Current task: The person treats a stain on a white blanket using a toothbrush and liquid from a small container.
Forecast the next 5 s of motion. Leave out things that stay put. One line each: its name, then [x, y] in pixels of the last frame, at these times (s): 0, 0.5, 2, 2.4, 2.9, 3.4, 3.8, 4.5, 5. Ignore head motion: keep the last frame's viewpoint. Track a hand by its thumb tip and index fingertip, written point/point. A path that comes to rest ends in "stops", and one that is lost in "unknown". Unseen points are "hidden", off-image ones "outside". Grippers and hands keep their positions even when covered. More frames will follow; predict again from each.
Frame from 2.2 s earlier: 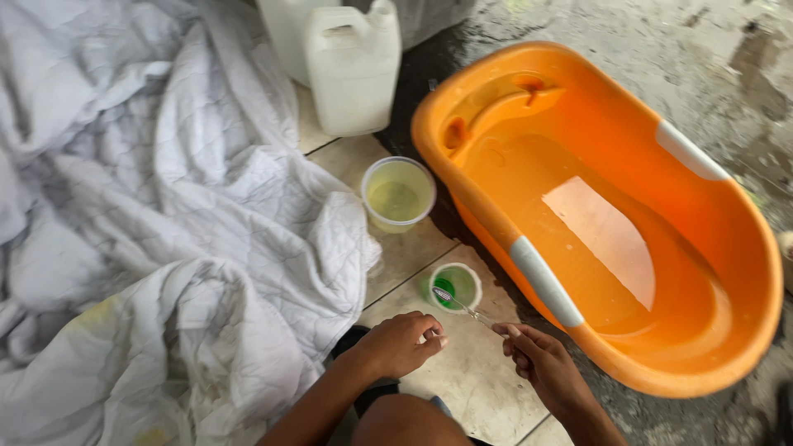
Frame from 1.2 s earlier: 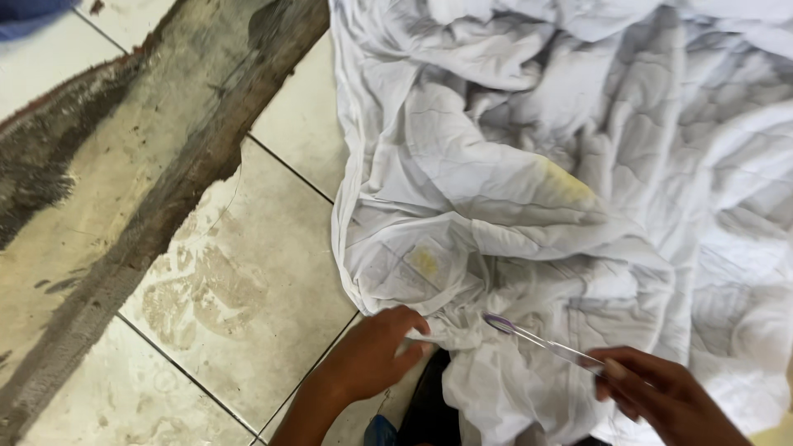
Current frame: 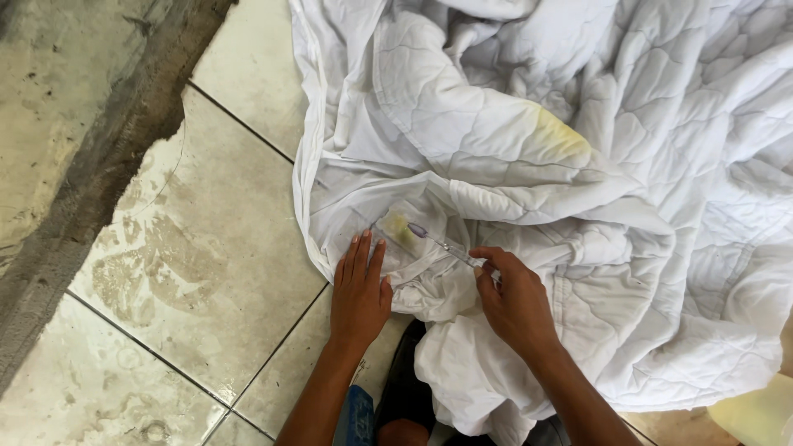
clear toothbrush with purple head: [450, 249] [446, 258] [446, 251] [437, 251] [441, 245] [437, 241] [436, 241] [454, 247] [451, 251]
left hand: [385, 277]/[383, 242] [390, 276]/[386, 241] [388, 278]/[387, 243] [387, 277]/[384, 242] [386, 279]/[383, 243] [387, 279]/[383, 242] [386, 278]/[382, 241] [428, 303]/[442, 281] [453, 331]/[463, 301]
right hand: [483, 274]/[472, 255] [475, 283]/[461, 263] [471, 279]/[457, 259] [469, 279]/[454, 256] [461, 278]/[447, 252] [459, 275]/[446, 249] [457, 273]/[442, 246] [484, 278]/[468, 256] [475, 280]/[468, 260]

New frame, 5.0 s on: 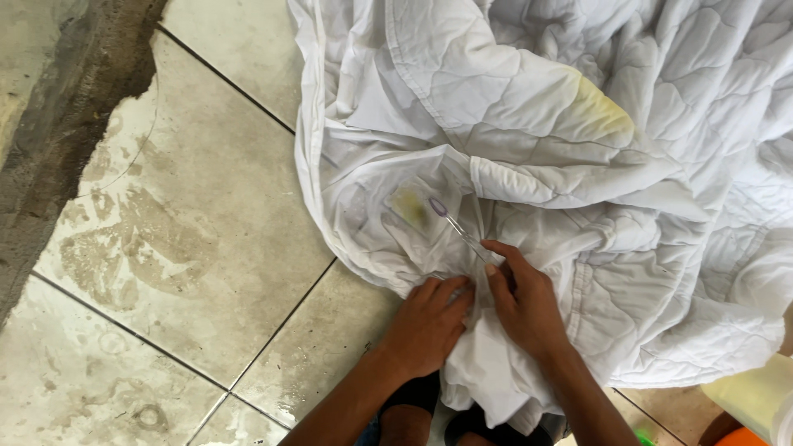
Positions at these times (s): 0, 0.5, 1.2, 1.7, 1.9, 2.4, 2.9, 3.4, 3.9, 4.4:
clear toothbrush with purple head: [465, 235] [448, 249] [467, 232] [461, 243] [466, 232] [459, 230] [466, 164] [494, 136] [478, 227] [476, 210]
white quilted blanket: [558, 155] [558, 160] [559, 159] [556, 160] [556, 161] [557, 161] [560, 159] [577, 151] [572, 157] [569, 158]
left hand: [463, 318]/[475, 287] [401, 292]/[393, 278] [461, 274]/[457, 253] [428, 269]/[423, 247] [416, 277]/[408, 256] [408, 258]/[397, 233] [409, 219]/[397, 180] [449, 212]/[416, 149] [435, 227]/[398, 167] [429, 233]/[391, 176]
right hand: [491, 268]/[483, 244] [476, 278]/[463, 257] [497, 261]/[484, 239] [486, 270]/[473, 252] [487, 263]/[475, 244] [485, 257]/[472, 237] [472, 199]/[479, 208] [498, 172]/[502, 176] [494, 252]/[484, 231] [491, 241]/[478, 220]

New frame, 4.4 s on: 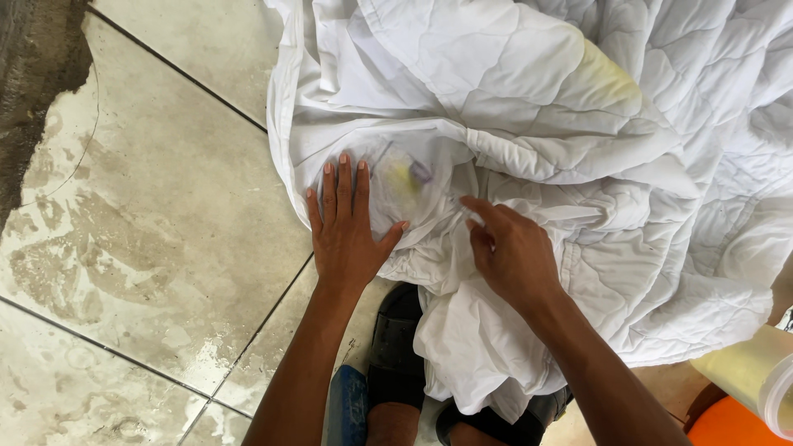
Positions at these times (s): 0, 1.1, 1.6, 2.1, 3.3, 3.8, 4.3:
clear toothbrush with purple head: [455, 198] [433, 204] [430, 203] [435, 207] [449, 218] [460, 216] [463, 214]
right hand: [472, 230]/[457, 208] [461, 227]/[446, 204] [459, 226]/[442, 202] [464, 228]/[447, 202] [473, 242]/[454, 214] [484, 246]/[465, 218] [485, 250]/[467, 224]

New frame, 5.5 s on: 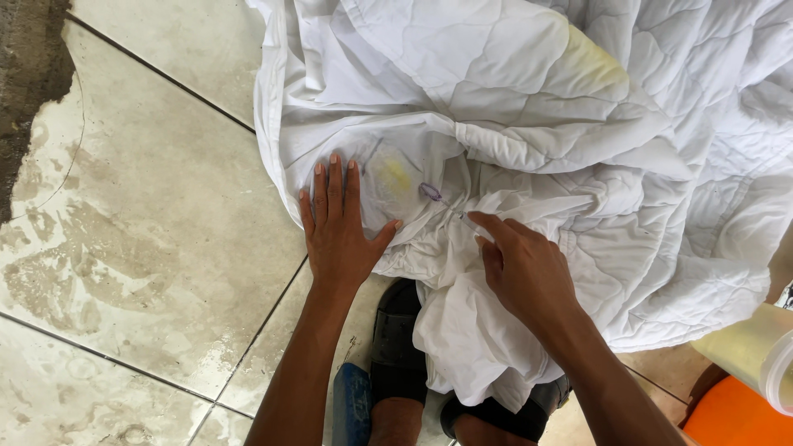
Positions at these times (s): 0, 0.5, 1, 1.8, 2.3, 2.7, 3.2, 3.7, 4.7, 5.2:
clear toothbrush with purple head: [462, 214] [458, 203] [449, 203] [435, 212] [431, 215] [450, 189] [445, 188] [442, 188] [434, 194] [433, 197]
right hand: [488, 249]/[463, 223] [477, 240]/[457, 213] [471, 236]/[452, 209] [466, 234]/[445, 209] [463, 237]/[442, 211] [468, 223]/[451, 195] [465, 221]/[447, 194] [464, 218]/[446, 191] [461, 218]/[443, 191] [457, 221]/[442, 191]

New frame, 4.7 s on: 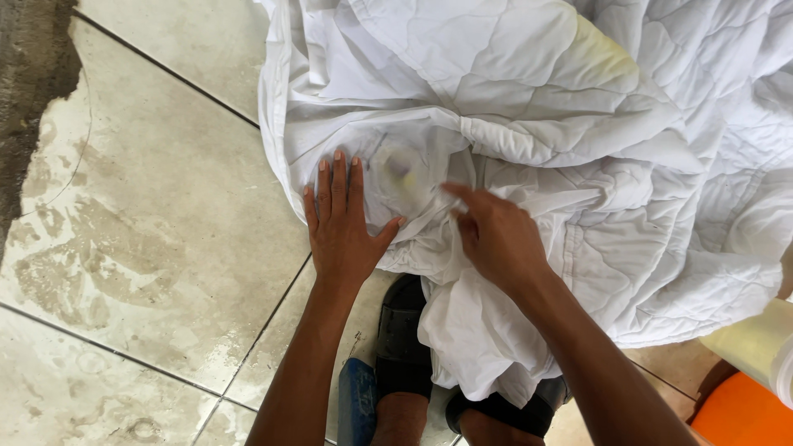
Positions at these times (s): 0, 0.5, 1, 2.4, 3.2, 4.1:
clear toothbrush with purple head: [437, 190] [436, 193] [425, 200] [439, 181] [439, 175] [428, 206]
right hand: [464, 213]/[446, 186] [461, 217]/[445, 187] [453, 220]/[436, 192] [455, 214]/[439, 185] [455, 211]/[439, 182] [460, 229]/[442, 202]

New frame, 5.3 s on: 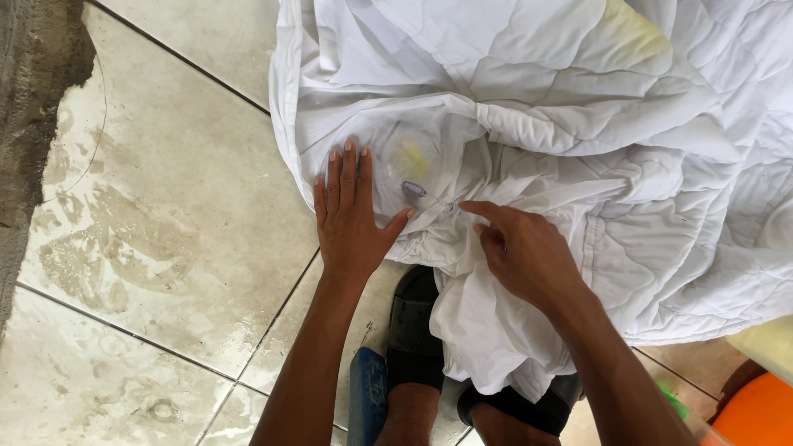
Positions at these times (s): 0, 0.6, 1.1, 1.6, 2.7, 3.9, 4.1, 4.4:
clear toothbrush with purple head: [452, 207] [471, 185] [470, 189] [462, 185] [455, 177] [441, 188] [461, 173] [454, 188]
right hand: [490, 224]/[469, 200] [495, 222]/[474, 193] [496, 223]/[474, 196] [489, 219]/[467, 193] [483, 205]/[464, 177] [475, 211]/[453, 185] [482, 209]/[461, 184] [483, 215]/[463, 192]

